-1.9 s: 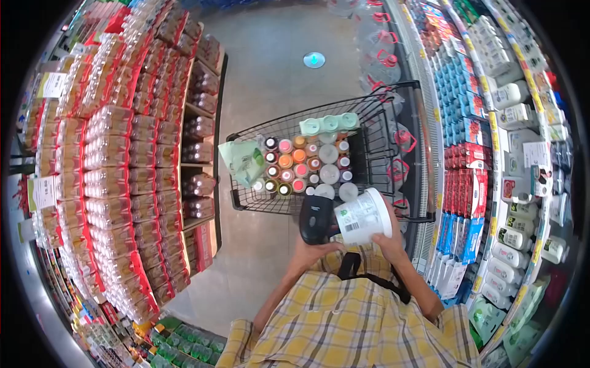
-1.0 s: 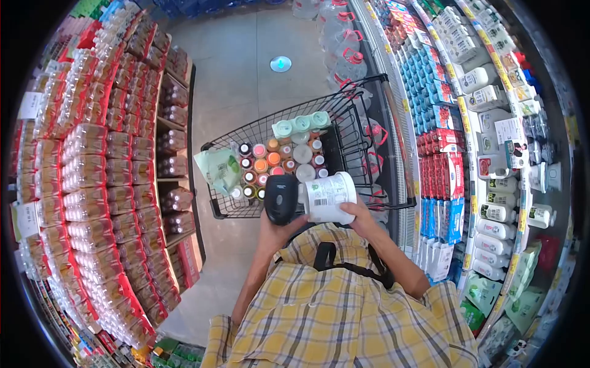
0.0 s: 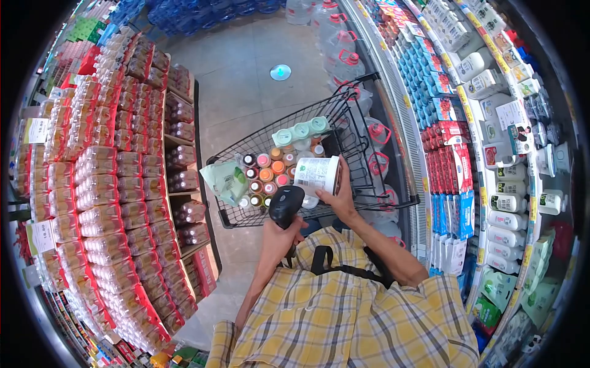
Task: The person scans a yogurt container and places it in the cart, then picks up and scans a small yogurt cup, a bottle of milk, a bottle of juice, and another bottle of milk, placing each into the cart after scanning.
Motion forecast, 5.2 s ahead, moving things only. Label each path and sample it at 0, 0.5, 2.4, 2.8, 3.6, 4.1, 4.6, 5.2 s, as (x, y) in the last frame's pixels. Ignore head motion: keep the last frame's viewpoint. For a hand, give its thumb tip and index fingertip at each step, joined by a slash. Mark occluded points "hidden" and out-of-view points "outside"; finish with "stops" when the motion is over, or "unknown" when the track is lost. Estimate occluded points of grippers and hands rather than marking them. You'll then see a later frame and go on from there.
black handheld barcode scanner: (286, 205) (250, 212) (270, 209) (335, 187) (353, 192) (342, 197) (350, 195) (386, 197)
large white yogurt tub with green-orange lid: (317, 176) (352, 167) (310, 154) stops
small blue-and-white yogurt cup: hidden hidden (544, 107) (544, 107) (544, 104) (542, 102) (543, 122) (460, 179)
left hand: (300, 218)/(301, 221) (269, 220)/(268, 218) (279, 231)/(274, 231) (346, 203)/(341, 202) (366, 213)/(357, 215) (357, 212)/(348, 214) (364, 209)/(358, 207) (395, 217)/(392, 210)
right hand: (317, 193)/(340, 157) (346, 175)/(371, 151) (309, 179)/(322, 150) (416, 198)/(421, 183) (539, 98)/(552, 113) (538, 98)/(550, 111) (541, 123)/(546, 124) (478, 187)/(460, 164)

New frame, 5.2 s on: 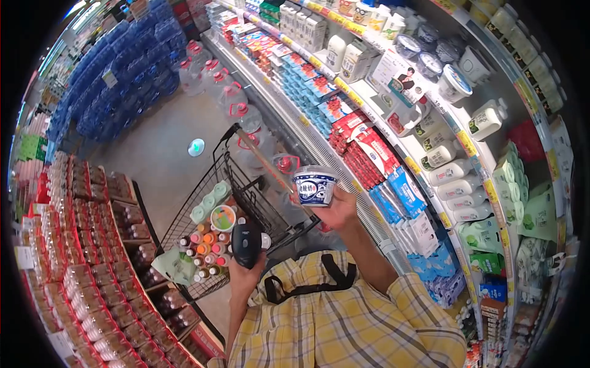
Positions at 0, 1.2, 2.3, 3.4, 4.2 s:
black handheld barcode scanner: (246, 242) (241, 248) (248, 254) (199, 313) (208, 305)
small blue-and-white yogurt cup: (314, 188) (274, 229) (250, 217) (233, 238) (238, 238)
left hand: (263, 255)/(260, 250) (277, 257)/(260, 245) (262, 266)/(257, 261) (211, 313)/(211, 314) (218, 309)/(217, 311)
right hand: (335, 184)/(308, 172) (289, 208)/(262, 218) (240, 197)/(236, 215) (234, 249)/(235, 235) (240, 247)/(236, 232)

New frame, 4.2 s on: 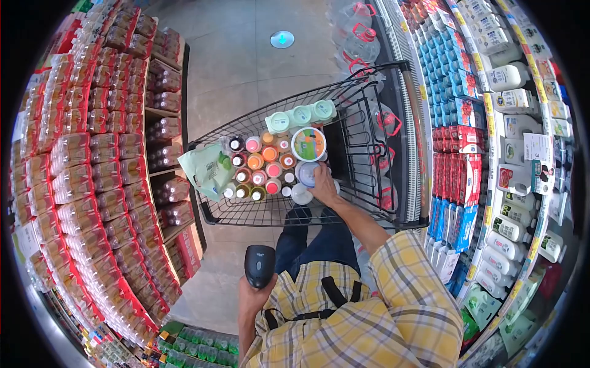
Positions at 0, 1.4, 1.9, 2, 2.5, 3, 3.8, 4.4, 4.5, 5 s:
black handheld barcode scanner: (259, 265) (357, 215) (343, 219) (341, 219) (320, 224) (274, 222) (250, 215) (233, 200) (231, 198) (229, 186)
small blue-and-white yogurt cup: (309, 174) (298, 165) stops
black wire shopping cart: (304, 158) (352, 173) (351, 175) (349, 175) (355, 176) (326, 166) (305, 154) (300, 142) (294, 138) (286, 122)
left hand: (274, 278)/(270, 277) (363, 234)/(358, 223) (352, 235)/(345, 227) (350, 234)/(343, 226) (332, 237)/(325, 233) (288, 231)/(284, 230) (256, 228)/(251, 226) (243, 208)/(232, 201) (241, 206)/(228, 198) (242, 192)/(223, 182)
right hand: (310, 188)/(316, 169) (416, 207)/(426, 196) (413, 205)/(423, 198) (412, 203)/(421, 197) (417, 209)/(434, 195) (357, 239)/(361, 222) (340, 221)/(338, 217) (323, 203)/(324, 201) (321, 200)/(322, 198) (312, 176)/(312, 175)

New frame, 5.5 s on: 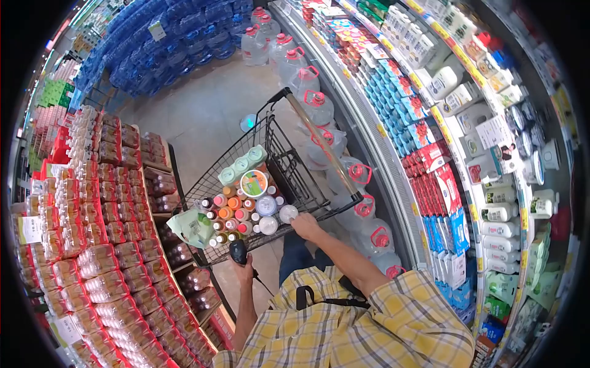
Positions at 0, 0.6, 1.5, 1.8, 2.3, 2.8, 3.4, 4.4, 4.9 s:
black handheld barcode scanner: (239, 251) (224, 217) (223, 184) (222, 175) (223, 169) (222, 175) (248, 125) (296, 112) (302, 106)
black wire shopping cart: (261, 191) (262, 172) (257, 150) (259, 148) (266, 147) (261, 149) (256, 129) (257, 135) (257, 135)
left hand: (250, 255)/(233, 251) (235, 220)/(232, 220) (233, 186)/(229, 187) (232, 176)/(227, 177) (232, 172)/(230, 175) (231, 180)/(228, 183) (257, 133)/(255, 132) (303, 124)/(298, 122) (310, 118)/(306, 115)
right hand: (296, 224)/(294, 222) (283, 195)/(281, 191) (282, 162)/(281, 159) (283, 157)/(282, 155) (285, 157)/(284, 153) (283, 158)/(285, 158) (299, 136)/(296, 123) (509, 97)/(519, 91) (508, 97)/(520, 93)

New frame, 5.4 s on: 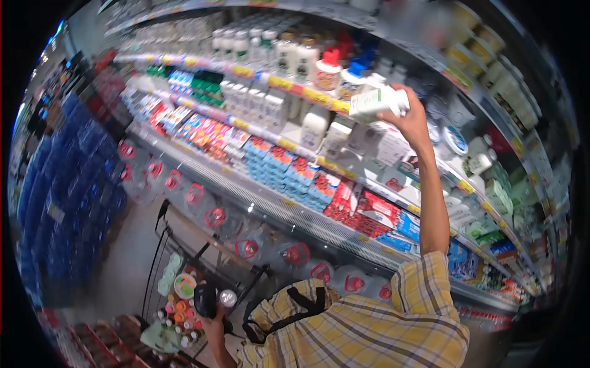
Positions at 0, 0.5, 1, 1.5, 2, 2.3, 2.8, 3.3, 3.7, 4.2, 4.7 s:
black handheld barcode scanner: (206, 300) (168, 322) (159, 339) (159, 343) (166, 341) (168, 338) (174, 355) (179, 361) (180, 364) (174, 352) (173, 338)
white milk bottle with green label: (378, 104) (196, 287) (174, 320) (172, 318) (171, 312) (173, 313) (194, 294) (217, 301) (218, 301) (221, 299) (224, 298)
left hand: (221, 307)/(211, 301) (186, 323)/(173, 312) (177, 337)/(166, 329) (176, 342)/(161, 333) (178, 345)/(179, 345) (178, 341)/(182, 343) (183, 356)/(187, 359) (188, 361)/(192, 364) (188, 363)/(192, 367) (186, 355)/(187, 358) (185, 342)/(184, 343)
right hand: (379, 116)/(390, 89) (206, 298)/(191, 273) (183, 331)/(165, 305) (180, 328)/(167, 309) (181, 318)/(168, 306) (182, 318)/(168, 305) (187, 297)/(200, 285) (214, 304)/(220, 291) (213, 302)/(223, 292) (216, 303)/(223, 291) (223, 305)/(225, 290)

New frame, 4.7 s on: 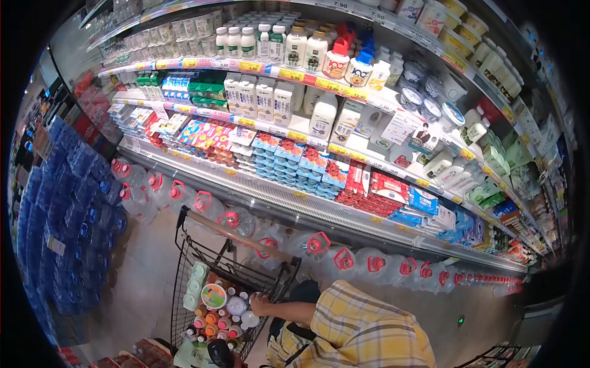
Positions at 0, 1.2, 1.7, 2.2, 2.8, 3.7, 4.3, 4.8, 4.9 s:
black handheld barcode scanner: (220, 353) (212, 363) outside outside outside (206, 338) (226, 294) (233, 304) (235, 306)
left hand: (235, 354)/(233, 356) (224, 357)/(223, 358) outside outside outside (219, 338)/(216, 339) (240, 297)/(237, 299) (245, 305)/(240, 306) (248, 306)/(243, 306)
right hand: (257, 308)/(256, 292) (279, 291)/(271, 280) (261, 314)/(251, 303) (262, 311)/(246, 301) (258, 305)/(247, 296) (260, 306)/(248, 293) (382, 116)/(383, 105) (377, 81)/(383, 62) (376, 80)/(382, 63)

